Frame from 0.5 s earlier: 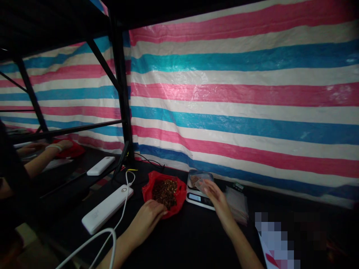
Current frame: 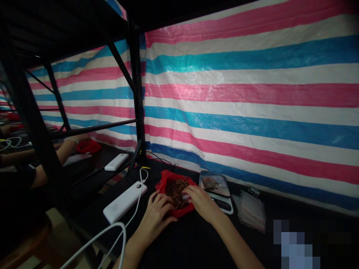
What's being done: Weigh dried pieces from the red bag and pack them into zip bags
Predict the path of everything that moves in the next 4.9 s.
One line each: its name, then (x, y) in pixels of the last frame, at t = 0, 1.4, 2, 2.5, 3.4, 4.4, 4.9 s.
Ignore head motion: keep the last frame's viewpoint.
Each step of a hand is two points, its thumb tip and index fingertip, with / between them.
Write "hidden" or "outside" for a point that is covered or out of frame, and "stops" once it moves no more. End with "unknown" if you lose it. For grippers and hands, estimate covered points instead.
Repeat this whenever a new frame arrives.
small clear plastic cup: (186, 197) (175, 198) (187, 184) (228, 180) (237, 182) (247, 186) (244, 186)
left hand: (177, 220)/(174, 209) (169, 211)/(167, 212) (167, 207)/(164, 216) (223, 189)/(219, 173) (229, 188)/(225, 178) unknown
right hand: (191, 199)/(182, 194) (178, 204)/(170, 194) (187, 188)/(188, 177) (230, 182)/(230, 173) (240, 183)/(233, 173) (250, 185)/(249, 177) (241, 185)/(244, 183)

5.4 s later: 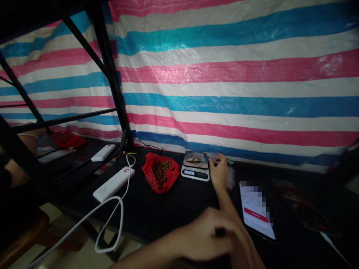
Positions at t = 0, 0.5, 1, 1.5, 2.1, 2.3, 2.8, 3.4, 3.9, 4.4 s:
small clear plastic cup: (214, 158) (234, 159) (240, 168) (246, 177) stops
small clear zip bag: (195, 158) (201, 159) (194, 163) (191, 167) (191, 169) stops
right hand: (212, 158)/(217, 153) (232, 162)/(237, 156) (232, 161)/(235, 155) (195, 161)/(194, 162) (195, 163)/(195, 164) stops

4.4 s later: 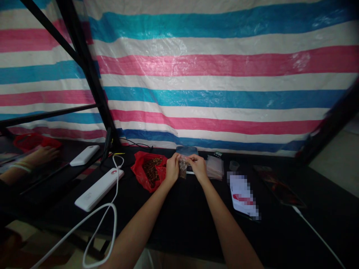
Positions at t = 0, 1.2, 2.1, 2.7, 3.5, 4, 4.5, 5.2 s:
small clear zip bag: (183, 167) (182, 164) (163, 152) stops
small clear zip bag: hidden hidden hidden (186, 151) (179, 153) (186, 157) (185, 152) (189, 160)
left hand: (180, 156)/(182, 159) (178, 153)/(181, 156) (167, 151)/(158, 143) (190, 166)/(188, 160) (182, 156)/(184, 158) (184, 161)/(183, 162) (188, 160)/(186, 158) (184, 164)/(189, 160)
right hand: (185, 157)/(186, 160) (187, 156)/(185, 159) (207, 164)/(203, 164) (190, 153)/(190, 147) (184, 157)/(182, 154) (192, 154)/(190, 154) (188, 156)/(188, 157) (190, 156)/(188, 158)

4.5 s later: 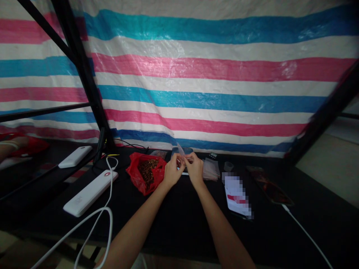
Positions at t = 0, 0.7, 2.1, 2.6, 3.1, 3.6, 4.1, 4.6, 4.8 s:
small clear plastic cup: (228, 167) (228, 167) (228, 167) (225, 164) (223, 161) (154, 159) (156, 167) (153, 171) (151, 170)
small clear zip bag: (182, 153) (185, 161) (179, 160) (182, 156) (184, 154) (178, 155) stops
left hand: (184, 161)/(182, 159) (180, 165)/(185, 161) (184, 166)/(182, 153) (188, 161)/(185, 149) (185, 157)/(181, 143) (144, 173)/(133, 163) (140, 173)/(130, 168) (134, 174)/(135, 168) (134, 173)/(135, 168)
right hand: (184, 157)/(184, 158) (186, 157)/(185, 159) (205, 155)/(208, 148) (221, 161)/(221, 158) (222, 162)/(225, 157) (156, 166)/(153, 156) (160, 171)/(159, 161) (159, 169)/(155, 169) (158, 170)/(155, 167)

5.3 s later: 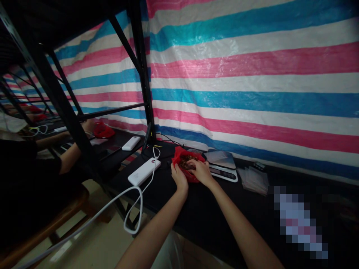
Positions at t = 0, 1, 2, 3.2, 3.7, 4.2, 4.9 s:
small clear plastic cup: (191, 165) (224, 154) (242, 152) (235, 152) (250, 155) (198, 162) (188, 166)
left hand: (175, 165)/(175, 160) (214, 158)/(214, 147) (226, 165)/(223, 155) (228, 159)/(224, 150) (226, 158)/(219, 142) (176, 163)/(170, 151) (176, 162)/(178, 160)
right hand: (189, 169)/(187, 163) (222, 158)/(224, 150) (240, 155)/(241, 150) (234, 155)/(234, 148) (248, 155)/(257, 150) (200, 165)/(194, 158) (191, 170)/(184, 163)

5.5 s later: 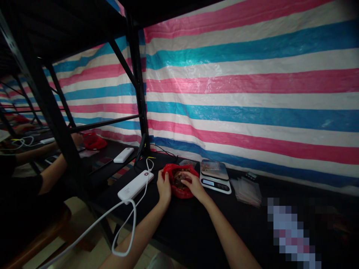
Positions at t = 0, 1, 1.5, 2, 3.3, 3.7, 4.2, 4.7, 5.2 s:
small clear plastic cup: (185, 178) (234, 163) (226, 161) (223, 162) (184, 179) (187, 181) (185, 181) (183, 179) (186, 173)
left hand: (166, 172)/(167, 171) (222, 172)/(220, 163) (220, 168)/(220, 160) (223, 171)/(220, 163) (176, 172)/(177, 168) (175, 170)/(176, 173) (177, 168)/(177, 171) (175, 166)/(175, 167) (171, 166)/(172, 168)
right hand: (182, 181)/(180, 173) (239, 166)/(236, 162) (231, 163)/(230, 157) (227, 161)/(223, 156) (185, 184)/(180, 173) (188, 187)/(184, 179) (186, 186)/(181, 178) (181, 186)/(179, 176) (186, 175)/(188, 168)

